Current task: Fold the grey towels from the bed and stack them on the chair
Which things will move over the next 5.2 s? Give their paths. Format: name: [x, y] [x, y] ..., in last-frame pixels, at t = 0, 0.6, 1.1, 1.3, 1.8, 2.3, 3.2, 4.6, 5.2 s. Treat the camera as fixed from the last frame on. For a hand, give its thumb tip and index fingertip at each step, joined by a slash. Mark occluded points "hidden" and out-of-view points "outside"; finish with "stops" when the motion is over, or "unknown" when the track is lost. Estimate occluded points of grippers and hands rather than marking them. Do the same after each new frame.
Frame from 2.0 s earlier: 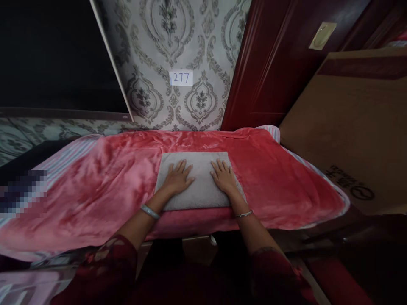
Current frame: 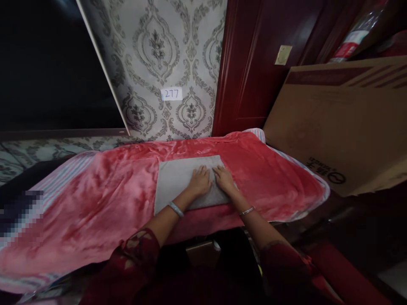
left hand: [211, 181]/[209, 171] [180, 190]/[174, 179] [202, 192]/[200, 181] [223, 194]/[221, 182] [199, 204]/[190, 187] [175, 195]/[172, 189] [189, 171]/[184, 163] [190, 165]/[187, 160] [174, 171]/[170, 165]
right hand: [216, 174]/[212, 168] [216, 176]/[213, 169] [225, 169]/[219, 163] [227, 174]/[221, 167] [223, 177]/[218, 175] [221, 175]/[216, 171] [205, 172]/[205, 164] [208, 164]/[206, 158] [208, 165]/[207, 160]

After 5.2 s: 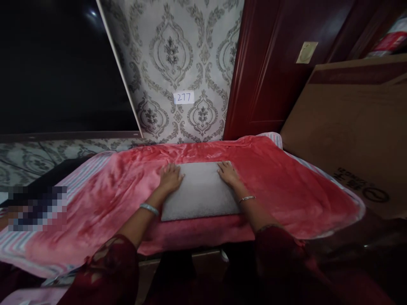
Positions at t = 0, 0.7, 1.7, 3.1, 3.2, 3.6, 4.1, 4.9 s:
left hand: [183, 174]/[180, 168] [199, 203]/[194, 188] [227, 198]/[227, 185] [189, 207]/[186, 194] [189, 200]/[189, 192] [215, 173]/[215, 165] [199, 171]/[195, 164] [215, 210]/[210, 194]
right hand: [218, 170]/[217, 164] [219, 185]/[217, 177] [257, 180]/[249, 176] [219, 172]/[220, 165] stops

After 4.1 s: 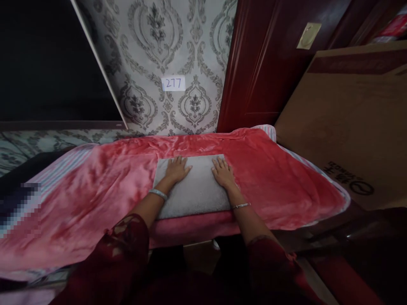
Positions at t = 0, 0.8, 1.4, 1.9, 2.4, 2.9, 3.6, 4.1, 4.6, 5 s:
grey towel: [195, 186] [195, 186] [195, 186] [191, 186] [189, 185] [190, 186] [186, 191] [178, 202] [174, 205] [173, 205]
left hand: [191, 167]/[186, 159] [206, 208]/[201, 190] [158, 200]/[155, 189] [158, 185]/[154, 179] [160, 185]/[162, 185] [155, 207]/[156, 203] [155, 198]/[152, 187] [153, 218]/[151, 212] [153, 220]/[153, 219] [153, 221]/[153, 219]
right hand: [213, 168]/[213, 160] [214, 169]/[213, 161] [214, 169]/[214, 161] [223, 166]/[227, 162] [223, 166]/[228, 165] [223, 167]/[227, 165] [223, 187]/[227, 173] [222, 178]/[219, 170] [193, 170]/[199, 171] [190, 174]/[195, 175]

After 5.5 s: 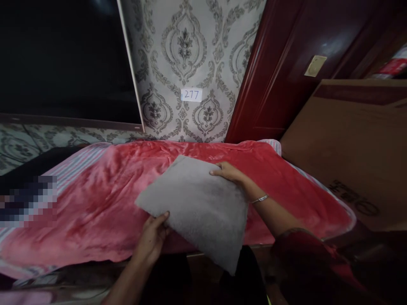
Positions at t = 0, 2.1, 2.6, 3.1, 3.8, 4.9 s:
grey towel: [197, 207] [221, 177] [231, 175] outside hidden hidden
right hand: [209, 174]/[213, 174] [235, 175]/[232, 181] [234, 181]/[235, 177] unknown

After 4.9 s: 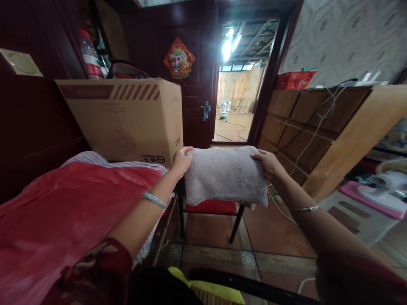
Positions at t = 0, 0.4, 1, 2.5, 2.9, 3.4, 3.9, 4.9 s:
grey towel: [225, 175] [224, 176] [221, 174] [232, 183] [232, 183] hidden hidden hidden
left hand: [193, 157]/[194, 148] [199, 157]/[196, 147] [209, 181]/[210, 153] [118, 253]/[125, 227] outside unknown
right hand: [250, 157]/[247, 152] [248, 155]/[247, 147] [229, 179]/[226, 152] [206, 207]/[193, 191] outside outside outside outside

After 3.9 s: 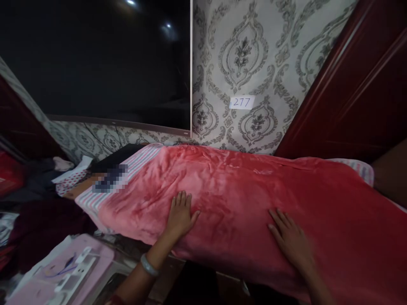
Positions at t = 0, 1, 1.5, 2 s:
pink-red fleece blanket: [229, 208] [227, 205] [227, 199] [226, 201]
left hand: [196, 211]/[190, 196] [154, 171]/[153, 167] [159, 158]/[154, 159] [154, 157]/[151, 156]

